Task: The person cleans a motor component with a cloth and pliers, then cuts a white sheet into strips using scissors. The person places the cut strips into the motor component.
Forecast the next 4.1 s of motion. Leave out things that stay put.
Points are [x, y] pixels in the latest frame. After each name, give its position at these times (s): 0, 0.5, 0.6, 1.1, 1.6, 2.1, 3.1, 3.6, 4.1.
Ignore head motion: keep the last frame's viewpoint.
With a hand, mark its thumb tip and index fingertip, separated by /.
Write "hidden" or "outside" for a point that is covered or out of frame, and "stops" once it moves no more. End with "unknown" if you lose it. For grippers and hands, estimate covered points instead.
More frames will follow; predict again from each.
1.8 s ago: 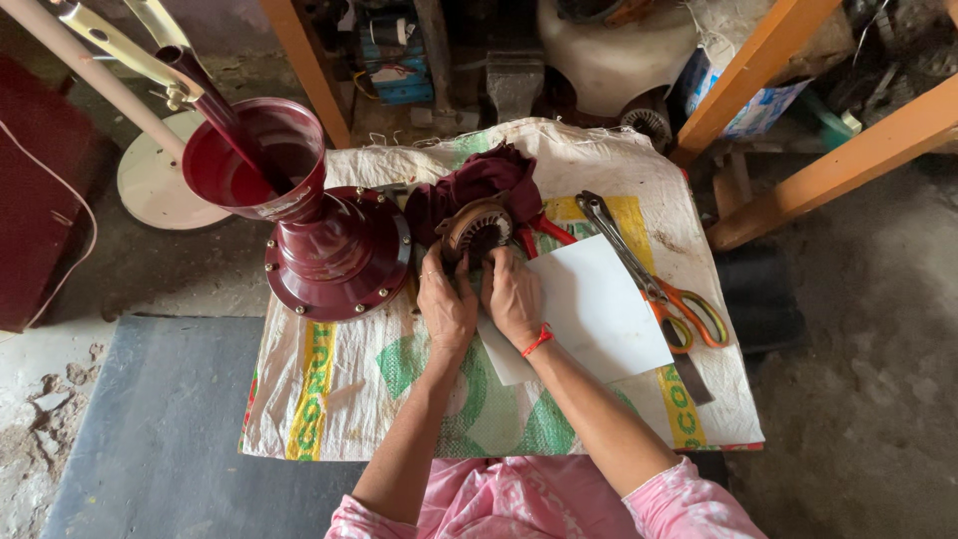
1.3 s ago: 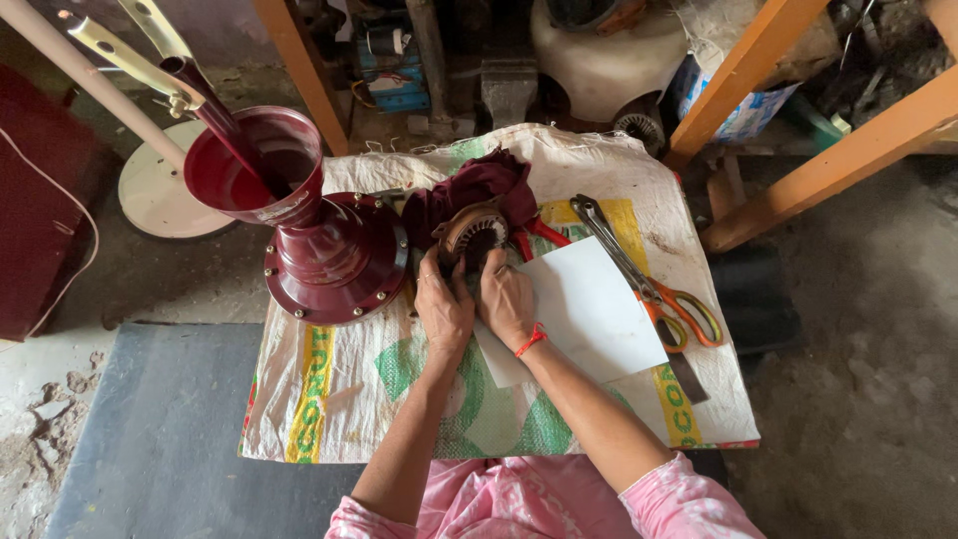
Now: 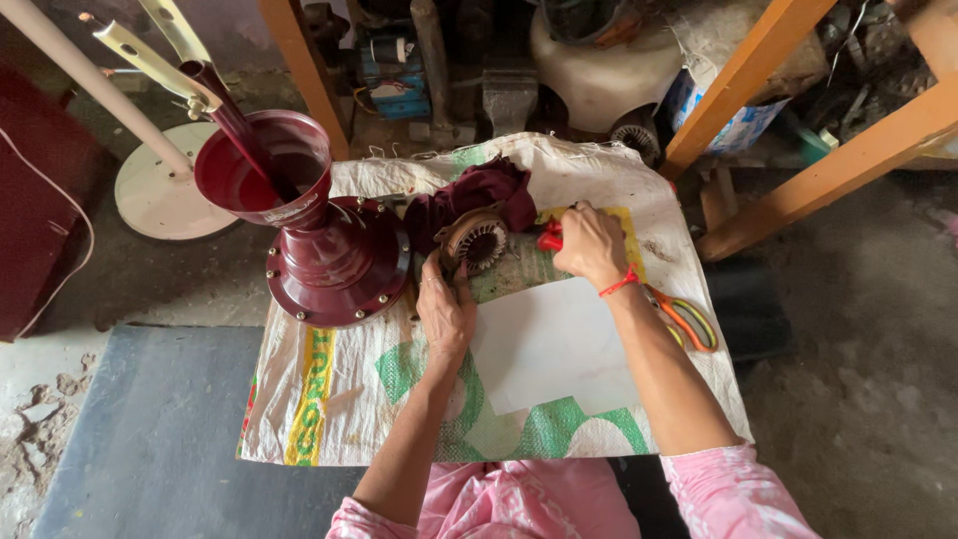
red-handled pliers: [552, 237] [541, 298] [530, 293] [513, 296] [513, 295] [513, 296] [514, 301] [539, 314] [584, 294]
small white insulation strip: hidden hidden hidden hidden hidden hidden hidden [500, 277] [555, 268]
right hand: [570, 252]/[578, 239] [548, 342]/[565, 310] [549, 330]/[550, 308] [537, 339]/[536, 316] [534, 333]/[536, 310] [533, 335]/[535, 312] [531, 341]/[533, 329] [562, 359]/[567, 343] [602, 330]/[610, 323]

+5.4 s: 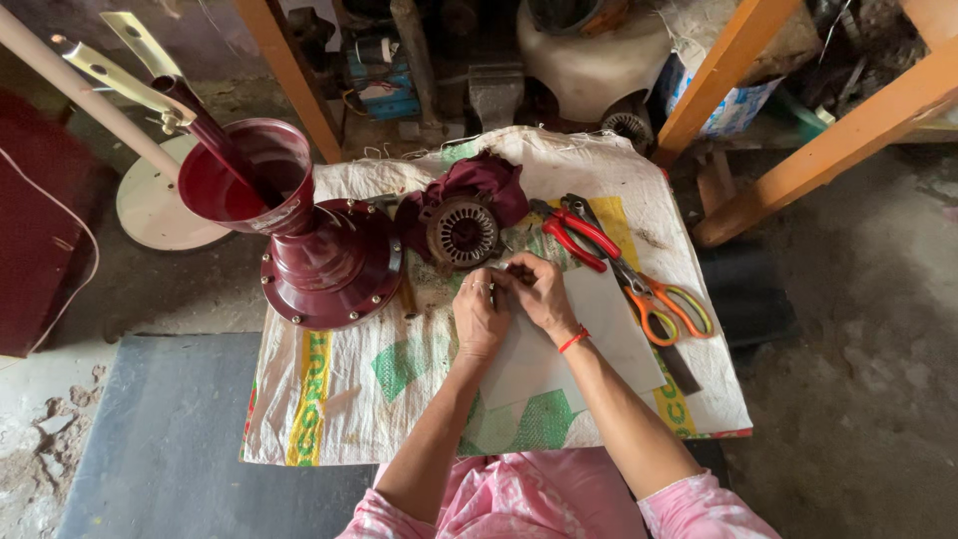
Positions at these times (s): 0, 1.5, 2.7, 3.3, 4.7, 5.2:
white sheet: [566, 341] [566, 341] [566, 341] [543, 356] [550, 319] [546, 313]
small white insulation strip: [493, 289] [496, 273] [449, 286] [436, 304] [450, 290] [447, 290]
left hand: [499, 283]/[495, 277] [510, 298]/[496, 268] [458, 287]/[453, 289] [445, 313]/[433, 295] [461, 296]/[449, 277] [460, 295]/[446, 278]
right hand: [502, 273]/[504, 268] [500, 274]/[520, 289] [479, 332]/[484, 289] [466, 307]/[466, 300] [490, 382]/[489, 395] [499, 352]/[504, 355]

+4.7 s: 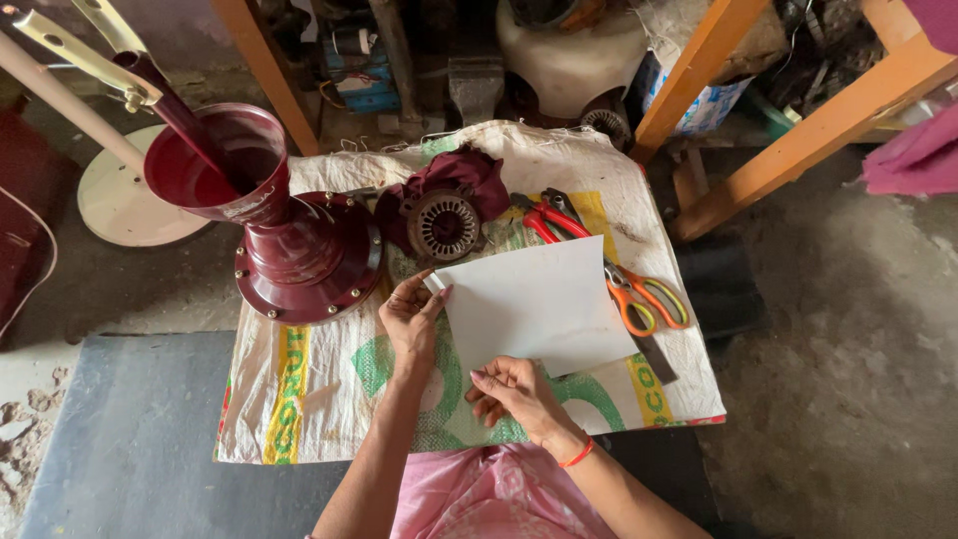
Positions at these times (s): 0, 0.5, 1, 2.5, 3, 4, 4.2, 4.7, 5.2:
white sheet: [536, 310] [531, 304] [530, 299] [549, 238] [544, 240] [542, 228] [542, 226] [541, 228] [538, 220]
small white insulation strip: [436, 283] [432, 283] [441, 277] hidden [495, 276] [485, 285] stops
left hand: [446, 289]/[434, 270] [445, 288]/[431, 271] [447, 281]/[441, 272] [468, 286]/[467, 279] [474, 272]/[469, 269] [482, 285]/[484, 279] [485, 284]/[484, 281] [483, 283]/[480, 268] [476, 279]/[474, 265]
right hand: [476, 374]/[475, 387] [485, 344]/[489, 347] [498, 281]/[516, 256] [471, 276]/[476, 274] [498, 267]/[501, 268] [490, 286]/[492, 279] [491, 286]/[491, 278] [492, 287]/[491, 275] [491, 295]/[494, 297]

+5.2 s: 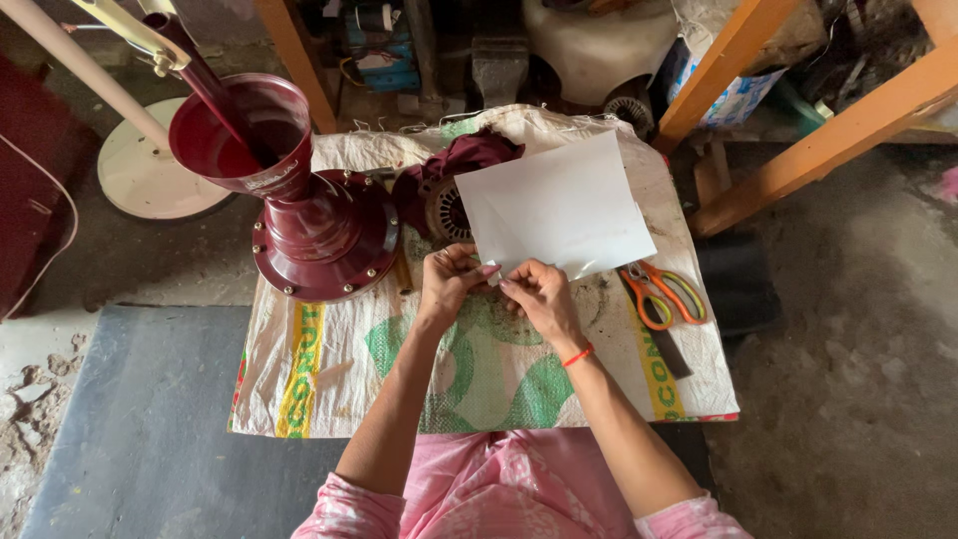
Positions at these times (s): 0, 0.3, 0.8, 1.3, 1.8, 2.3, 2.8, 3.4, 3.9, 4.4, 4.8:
white sheet: [555, 208] [554, 201] [567, 193] [572, 188] [572, 189] [574, 189] [573, 187] [572, 183] [571, 190] [569, 186] [565, 184]
small white insulation strip: [494, 275] [495, 269] [498, 268] [502, 261] [501, 259] [500, 261] [501, 256] [501, 259] [513, 255] [505, 260] [501, 260]
left hand: [489, 265]/[487, 252] [492, 265]/[487, 251] [497, 261]/[492, 252] stops
right hand: [504, 283]/[506, 285] [515, 274]/[512, 271] [507, 269]/[509, 259] [504, 263]/[504, 257] [505, 265]/[503, 261] [509, 259]/[506, 257] [510, 256]/[503, 258] [505, 260]/[503, 254] [506, 263]/[500, 258] stops

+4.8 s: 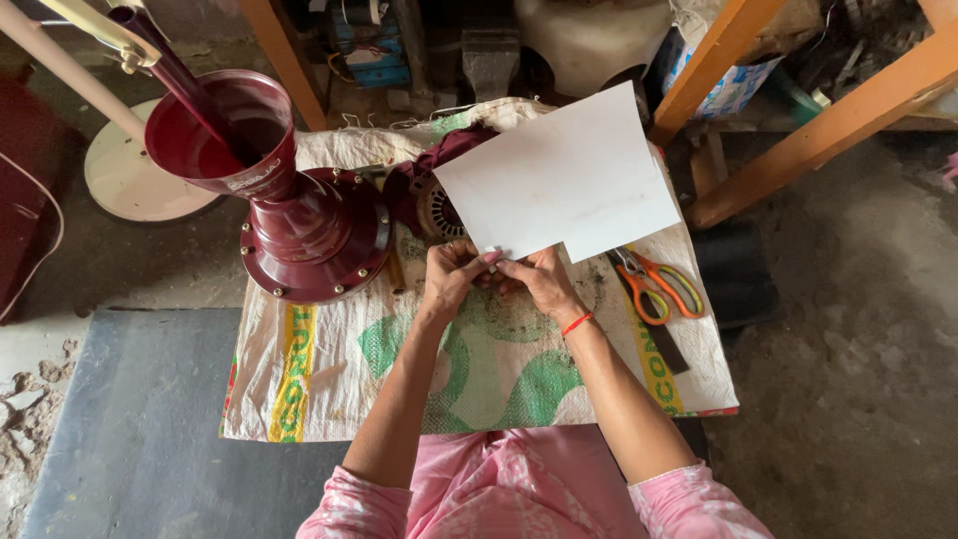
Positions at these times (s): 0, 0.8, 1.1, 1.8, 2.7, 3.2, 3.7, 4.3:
white sheet: [558, 178] [560, 177] [558, 180] [529, 167] [536, 169] [536, 169] [535, 168] [515, 176]
orange-handled scissors: [647, 274] [647, 274] [647, 274] [636, 275] [630, 290] [633, 383] [597, 337] [563, 264]
steel wrench: hidden hidden hidden hidden [608, 257] [620, 320] [597, 301] hidden
right hand: [498, 263]/[492, 260] [496, 257]/[492, 251] [500, 259]/[496, 259] [645, 266]/[652, 257] [641, 324]/[662, 289] [675, 415]/[668, 387] [665, 368]/[611, 346] [641, 318]/[552, 321]

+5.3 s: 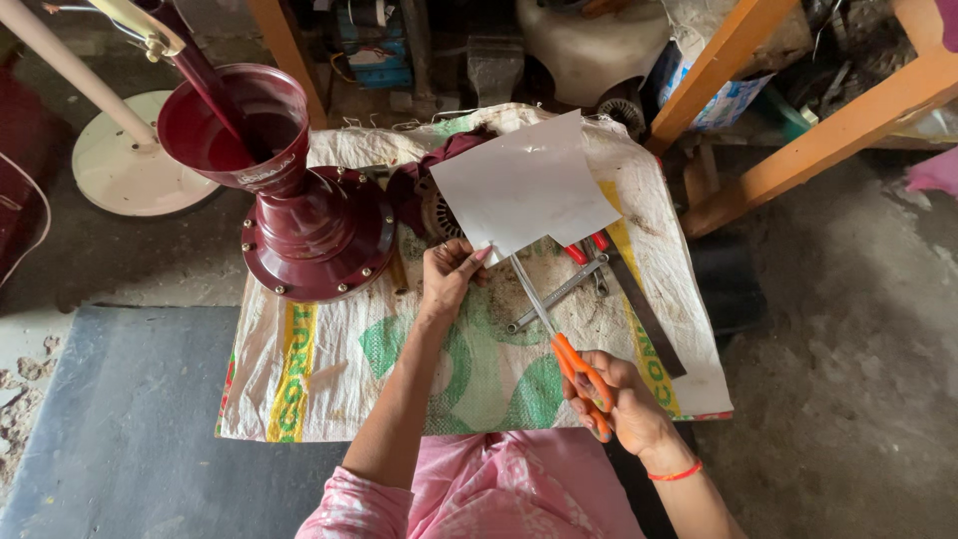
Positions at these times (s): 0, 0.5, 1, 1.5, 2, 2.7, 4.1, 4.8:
white sheet: [522, 186] [532, 195] [534, 199] [534, 195] [535, 191] [528, 195] [538, 193] [542, 197]
orange-handled scissors: [560, 343] [527, 311] [524, 310] [525, 308] [530, 307] stops
right hand: [581, 371]/[571, 374] [543, 336]/[535, 340] [542, 338]/[535, 339] [540, 331]/[530, 336] [544, 336]/[542, 340] [547, 341]/[548, 339] [544, 342]/[548, 332] [544, 335]/[555, 347]

